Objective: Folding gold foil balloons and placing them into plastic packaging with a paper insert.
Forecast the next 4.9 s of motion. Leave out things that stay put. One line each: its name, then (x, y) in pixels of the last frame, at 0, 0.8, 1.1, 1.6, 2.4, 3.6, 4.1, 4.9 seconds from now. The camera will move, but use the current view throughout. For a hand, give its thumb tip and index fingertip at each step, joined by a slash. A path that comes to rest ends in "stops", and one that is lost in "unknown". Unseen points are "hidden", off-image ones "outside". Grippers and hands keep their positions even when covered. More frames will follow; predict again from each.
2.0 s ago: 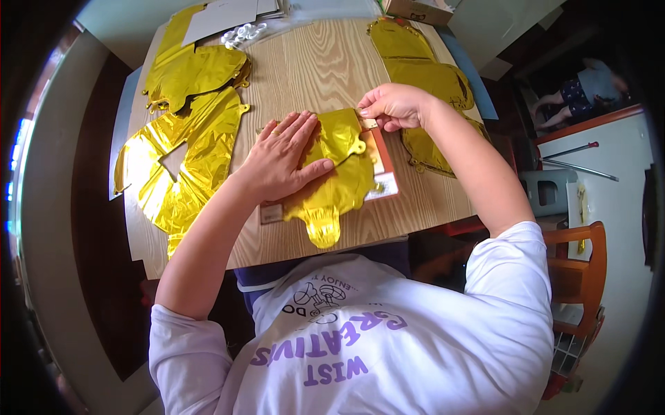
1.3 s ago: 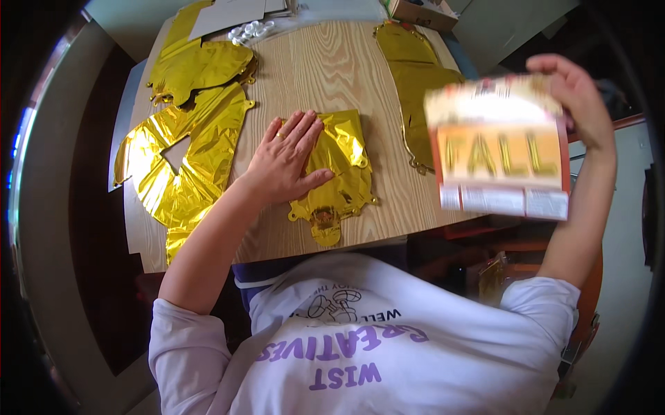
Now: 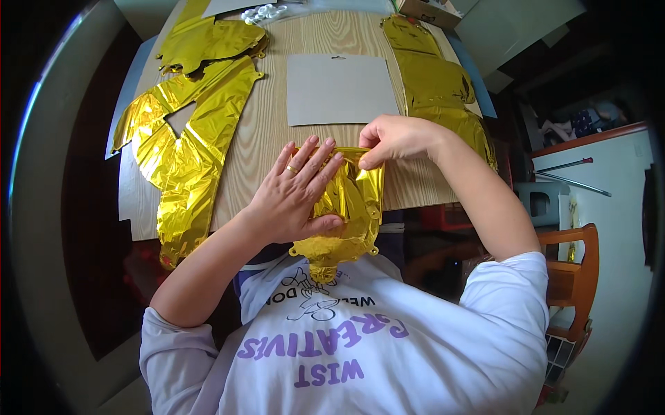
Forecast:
folded gold foil balloon: (348, 201) (405, 32) (335, 115) (344, 127) (301, 48) (338, 169) (342, 172) (334, 175)
paper insert card with FALL print and grey back: (341, 90) (344, 116) (337, 147) (341, 149) (350, 158) (326, 148) (334, 154) (331, 160)
left hand: (341, 221)/(338, 155) (304, 162)/(311, 135) (298, 193)/(302, 168) (320, 194)/(318, 159) (331, 115)/(335, 72) (301, 174)/(279, 128) (305, 182)/(283, 135) (315, 192)/(305, 133)
right hand: (362, 166)/(367, 161) (452, 56)/(457, 54) (375, 142)/(373, 134) (387, 157)/(384, 147) (358, 78)/(346, 80) (362, 143)/(365, 117) (384, 144)/(385, 119) (346, 177)/(355, 125)

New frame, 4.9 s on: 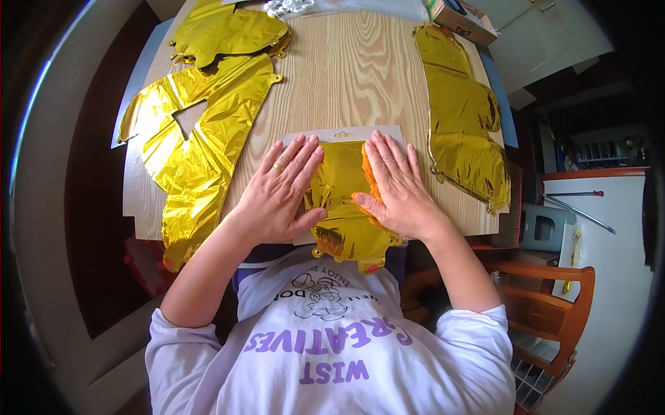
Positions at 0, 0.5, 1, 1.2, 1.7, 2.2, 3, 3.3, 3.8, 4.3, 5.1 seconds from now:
folded gold foil balloon: (345, 195) (345, 198) (347, 202) (349, 201) (351, 201) (343, 199) (344, 193) (345, 196) (352, 180) (345, 136) (337, 199)
paper insert card with FALL print and grey back: (341, 178) (341, 178) (341, 178) (341, 178) (341, 178) (341, 178) (341, 178) (341, 178) (347, 189) (343, 214) (341, 228)
left hand: (323, 211)/(319, 148) (329, 228)/(323, 149) (316, 224)/(325, 168) (313, 233)/(327, 198) (310, 232)/(326, 197) (316, 209)/(317, 160) (311, 204)/(313, 157) (307, 198)/(312, 150) (297, 233)/(298, 200) (293, 264)/(291, 248) (308, 280)/(310, 271)
right hand: (357, 197)/(372, 143) (370, 229)/(365, 178) (386, 233)/(379, 192) (388, 257)/(375, 235) (404, 256)/(393, 235) (367, 185)/(372, 150) (370, 216)/(361, 196) (369, 212)/(365, 194) (410, 116)/(401, 112) (389, 211)/(384, 193) (402, 259)/(416, 240)

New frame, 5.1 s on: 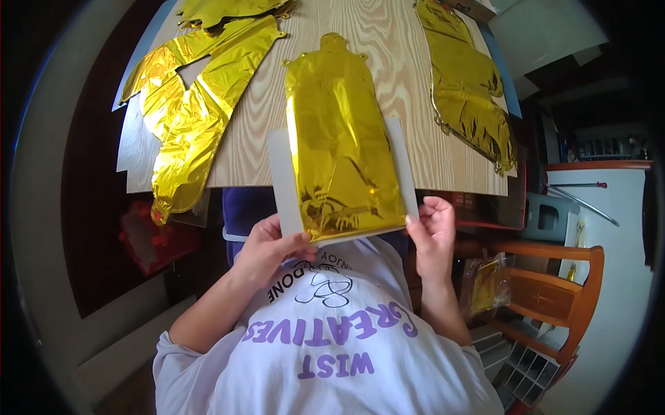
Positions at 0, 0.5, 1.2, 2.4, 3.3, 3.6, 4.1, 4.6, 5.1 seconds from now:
folded gold foil balloon: (339, 147) (336, 178) (344, 186) (353, 199) (344, 226) (341, 246) (340, 259) (350, 142) (358, 121)
paper insert card with FALL print and grey back: (343, 183) (331, 224) (341, 236) (345, 245) (341, 251) (341, 257) (340, 265) (353, 155) (355, 135)
left hand: (306, 234)/(308, 226) (294, 236)/(299, 220) (300, 198)/(301, 194) (301, 216)/(303, 182) (292, 227)/(278, 217) (290, 235)/(277, 225) (293, 233)/(286, 231) (310, 102)/(288, 89) (345, 133)/(332, 79)
right hand: (409, 215)/(424, 197) (385, 231)/(382, 211) (393, 206)/(388, 196) (403, 232)/(402, 196) (397, 226)/(394, 209) (398, 230)/(394, 225) (396, 232)/(390, 232) (385, 104)/(379, 113) (385, 90)/(390, 100)

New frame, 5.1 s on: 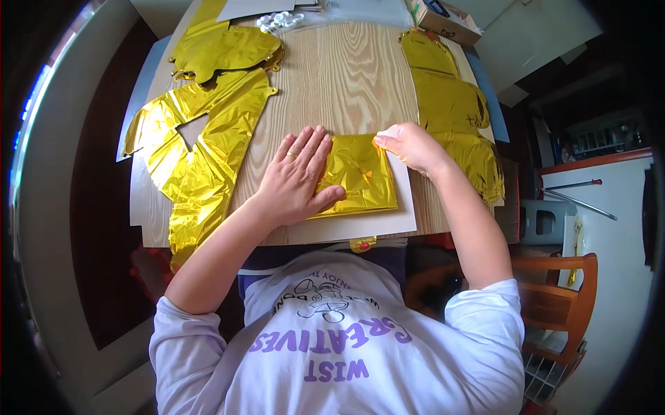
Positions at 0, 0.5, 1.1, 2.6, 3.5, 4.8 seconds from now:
folded gold foil balloon: (351, 174) (339, 178) (338, 179) (351, 178) (345, 180) (340, 178)
left hand: (340, 190)/(325, 137) (340, 193)/(326, 136) (335, 207)/(321, 143) (335, 207)/(323, 147) (372, 200)/(383, 158) (322, 229)/(323, 203)
right hand: (374, 140)/(380, 147) (343, 166)/(360, 123) (352, 169)/(366, 126) (389, 205)/(386, 212) (393, 201)/(394, 205) (388, 210)/(375, 191)

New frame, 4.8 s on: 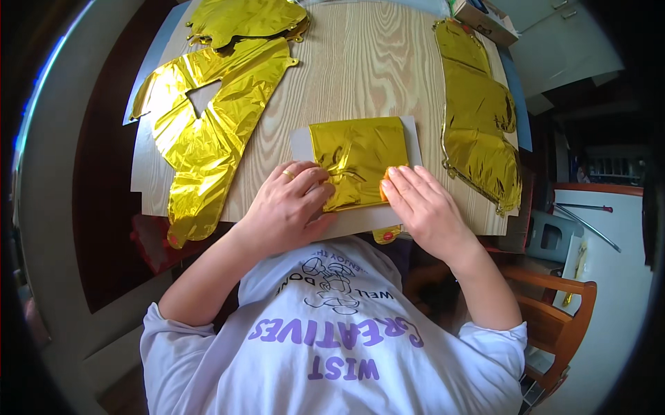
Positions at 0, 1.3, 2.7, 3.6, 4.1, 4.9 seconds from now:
folded gold foil balloon: (355, 162) (363, 160) (356, 156) (359, 146) stops
left hand: (329, 214)/(334, 187) (319, 169)/(326, 178) (318, 169)/(309, 176) (373, 193)/(392, 180) (380, 183)/(399, 169) (387, 177)/(405, 160)
right hand: (401, 203)/(391, 181) (412, 173)/(409, 192) (399, 178)/(407, 166) (406, 179)/(412, 166) (410, 209)/(411, 189) (389, 227)/(391, 196)

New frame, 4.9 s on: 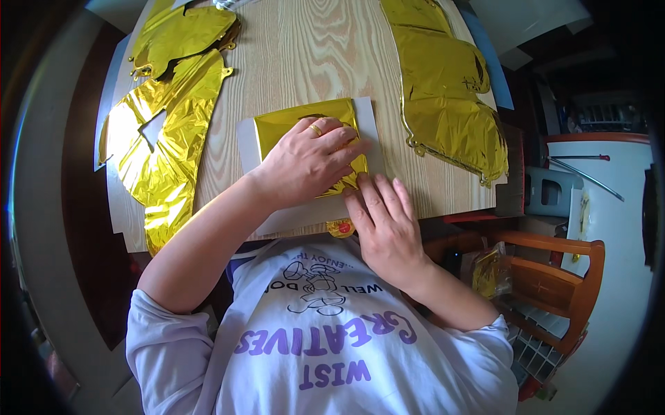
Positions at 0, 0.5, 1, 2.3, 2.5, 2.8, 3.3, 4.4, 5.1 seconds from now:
left hand: (347, 168)/(363, 147) (315, 192)/(334, 135) (347, 245)/(346, 190) (326, 230)/(333, 181) (319, 236)/(323, 175) (267, 190)/(246, 127) (334, 165)/(357, 108) (308, 183)/(304, 121) (299, 205)/(270, 137)
right hand: (359, 222)/(355, 188) (362, 221)/(354, 189) (365, 221)/(355, 190) (309, 214)/(326, 147) (316, 224)/(332, 156) (314, 227)/(330, 157) (313, 225)/(327, 157) (317, 222)/(329, 156) (316, 148)/(334, 96)

